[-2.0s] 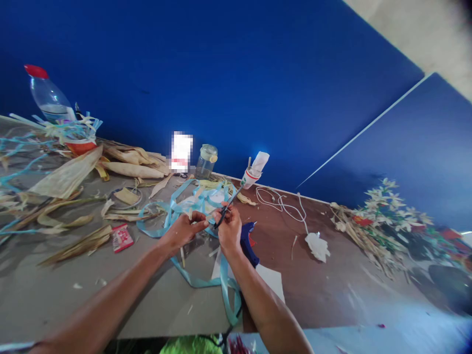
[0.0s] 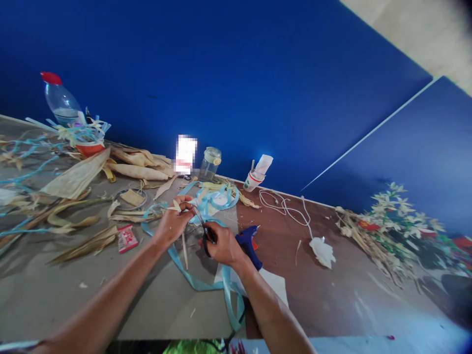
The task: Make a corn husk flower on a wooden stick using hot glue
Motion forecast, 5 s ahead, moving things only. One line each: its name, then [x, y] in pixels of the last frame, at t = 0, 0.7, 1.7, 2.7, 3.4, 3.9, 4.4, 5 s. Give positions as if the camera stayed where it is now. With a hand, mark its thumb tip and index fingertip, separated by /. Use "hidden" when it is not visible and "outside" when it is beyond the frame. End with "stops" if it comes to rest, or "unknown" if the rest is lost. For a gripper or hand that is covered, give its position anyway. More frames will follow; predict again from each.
left hand: [197, 210]/[193, 200] [198, 208]/[191, 200] [198, 207]/[192, 200] [197, 207]/[192, 200] [198, 207]/[193, 201] [199, 208]/[194, 209] stops
right hand: [202, 241]/[200, 228] [203, 239]/[200, 236] [203, 239]/[201, 232] [203, 240]/[204, 239] [204, 237]/[204, 238] [211, 231]/[213, 218] [210, 231]/[211, 231] [212, 234]/[213, 236]

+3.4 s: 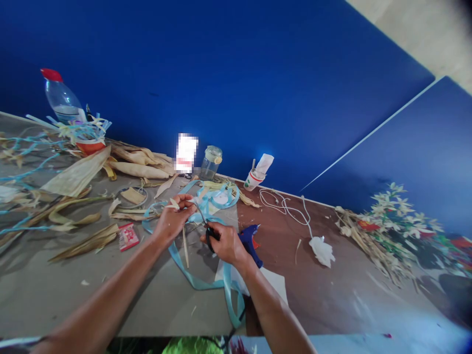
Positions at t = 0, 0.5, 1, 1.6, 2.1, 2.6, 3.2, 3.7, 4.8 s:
small corn husk flower piece: [178, 205] [177, 205] [180, 205] [184, 208] [199, 216] [201, 210] [202, 215] stops
left hand: [199, 206]/[194, 199] [200, 206]/[195, 207] [199, 209]/[195, 209] [202, 213]/[198, 208] [206, 213]/[199, 207] [206, 212]/[200, 206] [208, 216]/[205, 214] [211, 215]/[205, 218] [207, 213]/[204, 216]
right hand: [205, 236]/[205, 236] [211, 230]/[214, 217] [211, 230]/[212, 230] [212, 233]/[213, 235] [207, 220]/[207, 216] [213, 210]/[211, 216] [208, 217]/[206, 218] [211, 212]/[212, 214] [206, 216]/[209, 218]

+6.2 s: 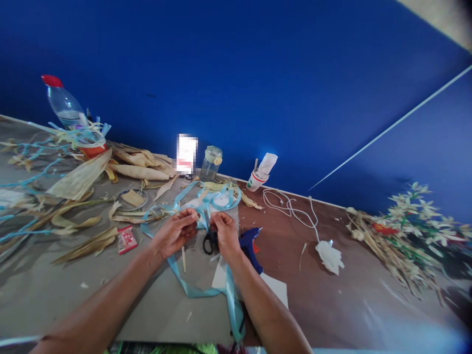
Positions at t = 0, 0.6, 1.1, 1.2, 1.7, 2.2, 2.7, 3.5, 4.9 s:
left hand: [198, 215]/[193, 219] [202, 219]/[197, 220] [201, 217]/[197, 220] [199, 215]/[196, 219] [200, 216]/[195, 220] [202, 219]/[197, 220] [203, 221]/[203, 217] [209, 228]/[200, 236] [201, 217]/[199, 215]
right hand: [212, 214]/[213, 223] [202, 220]/[204, 222] [205, 221]/[205, 223] [206, 220]/[207, 223] [204, 219]/[205, 220] [200, 222]/[202, 224] [209, 216]/[212, 219] [204, 223]/[206, 225] [211, 219]/[214, 218]

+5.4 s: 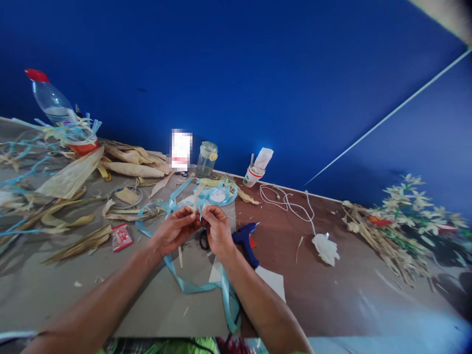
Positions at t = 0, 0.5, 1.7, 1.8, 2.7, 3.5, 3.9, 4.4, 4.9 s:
blue hot glue gun: [246, 240] [246, 240] [246, 240] [246, 240] [246, 240] [245, 238] [247, 235] [234, 219] [214, 229]
small corn husk flower piece: [198, 211] [197, 213] [194, 212] [194, 212] [190, 209] [188, 206] stops
left hand: [197, 216]/[194, 214] [199, 218]/[197, 215] [198, 219]/[194, 216] [197, 218]/[194, 215] [194, 214]/[189, 212] [190, 213]/[186, 211] stops
right hand: [203, 211]/[206, 213] [202, 212]/[206, 213] [199, 214]/[203, 215] [198, 214]/[203, 216] [218, 207]/[217, 209] [244, 253]/[250, 240] [251, 244]/[249, 237] [226, 235]/[223, 224] [208, 242]/[210, 237]

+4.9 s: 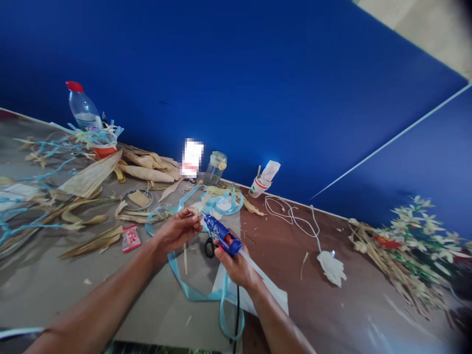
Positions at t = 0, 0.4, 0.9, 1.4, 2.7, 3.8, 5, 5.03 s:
right hand: [216, 249]/[217, 244] [214, 250]/[218, 245] [211, 254]/[217, 253] [212, 251]/[217, 251] [212, 254]/[218, 253] stops

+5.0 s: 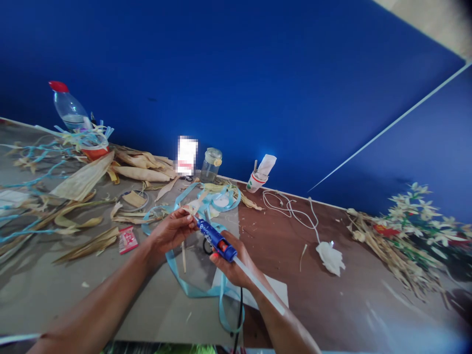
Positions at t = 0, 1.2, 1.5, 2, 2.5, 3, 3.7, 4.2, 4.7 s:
blue hot glue gun: [216, 240] [245, 246] [246, 251] stops
small corn husk flower piece: [192, 210] [193, 216] [194, 216] [197, 218] [198, 219] [197, 217] [205, 222] stops
left hand: [194, 218]/[191, 215] [195, 221]/[193, 219] [195, 222]/[193, 219] [197, 221]/[195, 220] [200, 221]/[198, 219] [202, 219]/[198, 212] [204, 224]/[204, 221] [201, 225]/[203, 223] [202, 223]/[203, 225]
right hand: [212, 254]/[217, 251] [247, 258]/[249, 249] [249, 236]/[243, 227] [204, 226]/[200, 216] [201, 232]/[197, 219] [200, 231]/[196, 217] [211, 215]/[209, 228] [211, 221]/[210, 226] [210, 221]/[212, 228]

